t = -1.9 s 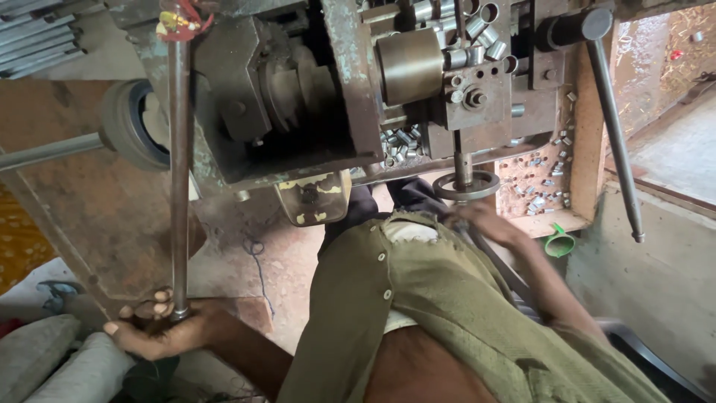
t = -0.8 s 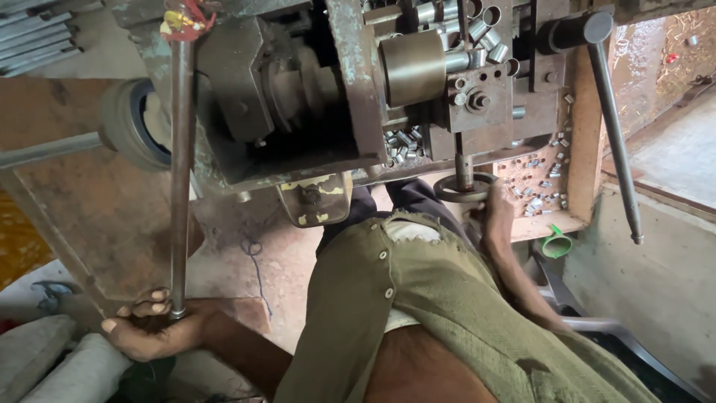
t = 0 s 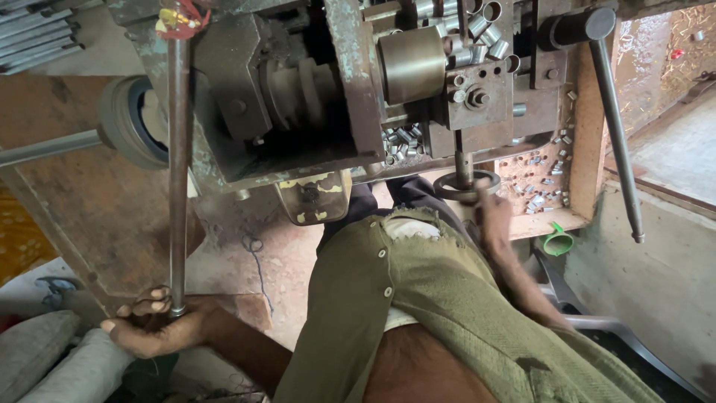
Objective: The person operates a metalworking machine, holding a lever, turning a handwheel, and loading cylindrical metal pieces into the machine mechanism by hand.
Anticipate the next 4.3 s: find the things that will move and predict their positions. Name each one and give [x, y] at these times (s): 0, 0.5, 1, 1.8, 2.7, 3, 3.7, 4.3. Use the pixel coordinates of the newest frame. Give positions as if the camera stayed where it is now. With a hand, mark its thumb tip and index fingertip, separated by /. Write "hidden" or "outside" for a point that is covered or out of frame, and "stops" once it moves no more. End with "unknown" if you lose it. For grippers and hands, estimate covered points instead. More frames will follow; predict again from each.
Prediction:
long steel lever with red cloth tie: [179, 166] [178, 166] [180, 167] [176, 164] [175, 161] [172, 162] [191, 156] [204, 164]
round metal handwheel: [467, 185] [466, 184] [468, 186] [466, 183] [466, 180] [463, 184] [454, 184] [450, 183]
left hand: [144, 314]/[114, 314] [152, 296]/[116, 324] [115, 331]/[108, 305] [128, 328]/[117, 308] [108, 327]/[120, 302] [103, 324]/[125, 307] [206, 282]/[202, 277] [237, 268]/[222, 251]
right hand: [483, 185]/[468, 196] [463, 210]/[453, 211] [451, 195]/[439, 193] [520, 172]/[490, 199] [470, 183]/[461, 181] [440, 195]/[437, 192] [471, 189]/[476, 178] [488, 88]/outside

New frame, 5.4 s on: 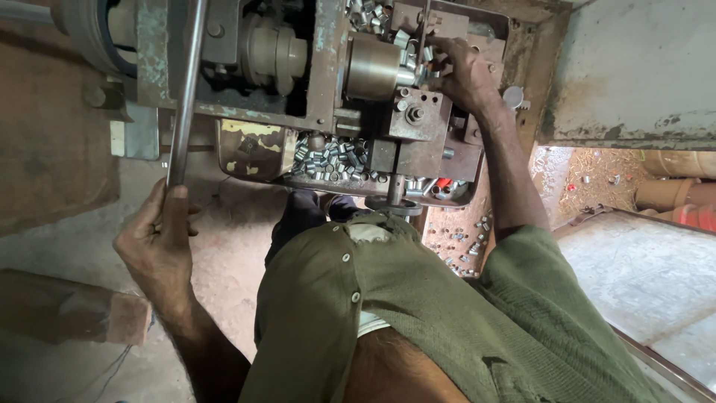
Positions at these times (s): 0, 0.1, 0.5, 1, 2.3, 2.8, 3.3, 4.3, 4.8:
long steel lever with red cloth tie: [188, 84] [190, 83] [191, 82] [191, 80] [179, 68] [176, 71] [179, 46] hidden hidden
left hand: [181, 190]/[169, 172] [183, 190]/[171, 172] [183, 190]/[169, 174] [183, 190]/[170, 174] [170, 194]/[172, 189] [174, 197]/[175, 193] [173, 194]/[173, 188] [647, 231]/outside outside
right hand: [423, 84]/[430, 44] [422, 84]/[431, 45] [427, 79]/[424, 49] [432, 68]/[423, 54] [463, 96]/[468, 87] [452, 156]/[449, 145] [481, 118]/[492, 106] [321, 144]/[337, 139] [293, 168]/[307, 157]

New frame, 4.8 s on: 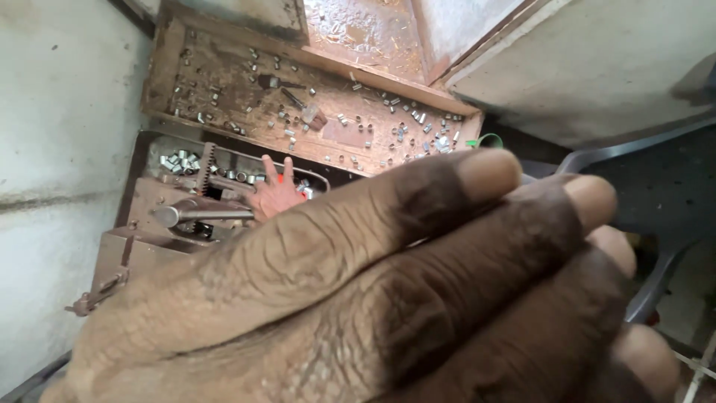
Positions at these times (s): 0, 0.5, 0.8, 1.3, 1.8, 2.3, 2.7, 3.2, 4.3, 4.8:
long steel lever with red cloth tie: hidden [372, 127] [372, 127] [372, 127] [372, 127] [372, 127] [372, 127] [133, 194] [63, 190] [63, 184]
right hand: [261, 207]/[270, 190] [398, 160]/[414, 148] [551, 219]/[571, 229] [599, 282]/[631, 287] [598, 298]/[612, 313] [575, 288]/[587, 307] [535, 194]/[555, 189] [434, 209]/[438, 212] [365, 210]/[352, 205] [375, 203]/[371, 196]

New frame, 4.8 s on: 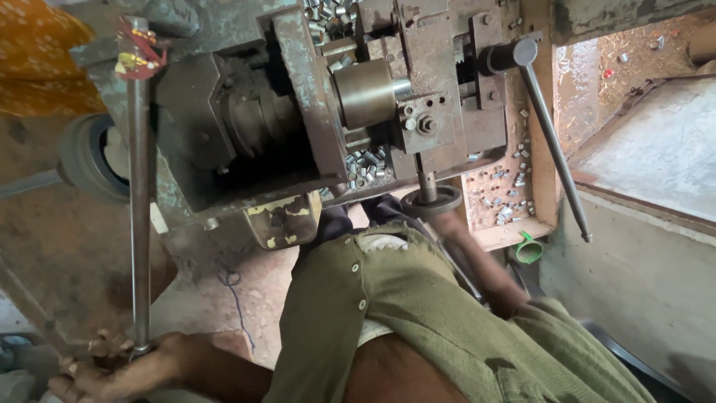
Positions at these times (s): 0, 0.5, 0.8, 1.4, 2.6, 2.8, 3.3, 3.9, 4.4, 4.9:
round metal handwheel: [431, 200] [424, 199] [426, 200] [413, 196] [416, 205] stops
left hand: [85, 384]/[56, 368] [79, 385]/[53, 370] [79, 378]/[58, 362] [87, 356]/[63, 356] [76, 376]/[65, 357] [82, 368]/[62, 355] [90, 377]/[59, 359] [66, 377]/[43, 368] [73, 386]/[54, 363] [74, 381]/[55, 362]
right hand: [419, 206]/[413, 197] [422, 224]/[422, 234] [440, 207]/[439, 199] [459, 195]/[435, 211] [465, 192]/[450, 219] [409, 213]/[406, 213] [411, 220]/[403, 219] [421, 224]/[418, 219] [453, 200]/[434, 215] [474, 190]/[457, 220]

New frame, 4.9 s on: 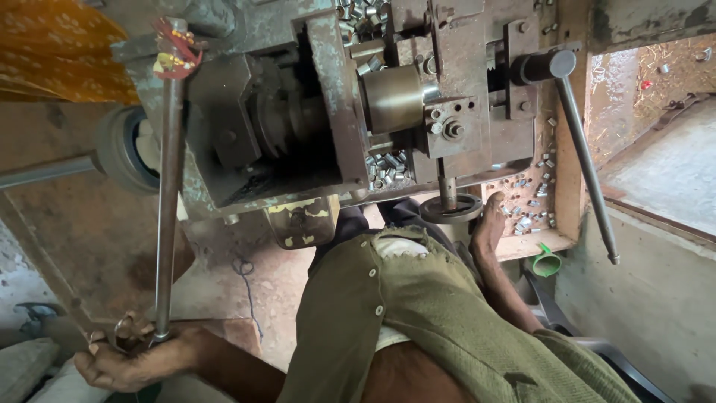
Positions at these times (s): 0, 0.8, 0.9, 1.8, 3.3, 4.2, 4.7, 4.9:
left hand: [95, 364]/[77, 343] [97, 365]/[77, 345] [111, 361]/[88, 345] [91, 375]/[81, 343] [102, 360]/[87, 338] [90, 368]/[72, 345] stops
right hand: [501, 194]/[480, 223] [465, 226]/[452, 228] [442, 230]/[430, 227] [434, 218]/[431, 211] [454, 237]/[445, 242] [430, 223]/[425, 219] [504, 193]/[479, 221] [502, 192]/[479, 220]

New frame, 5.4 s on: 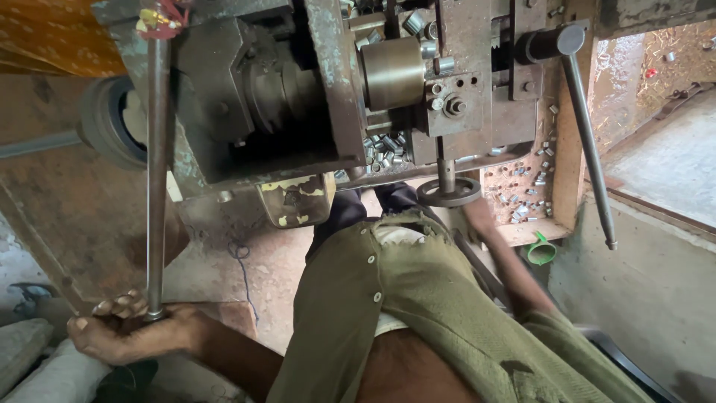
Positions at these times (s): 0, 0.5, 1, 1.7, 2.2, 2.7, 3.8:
long steel lever with red cloth tie: [157, 168] [163, 167] [157, 168] [166, 169] [178, 168] [185, 189] [175, 175]
left hand: [82, 329]/[75, 310] [112, 329]/[87, 328] [64, 342]/[84, 315] [115, 321]/[76, 321] [117, 316]/[86, 312] [123, 348]/[121, 301] [135, 309]/[105, 323]
right hand: [450, 196]/[444, 197] [441, 198]/[432, 193] [440, 199]/[435, 194] [504, 179]/[471, 202] [429, 201]/[425, 204] [426, 199]/[419, 189] [500, 184]/[467, 190]

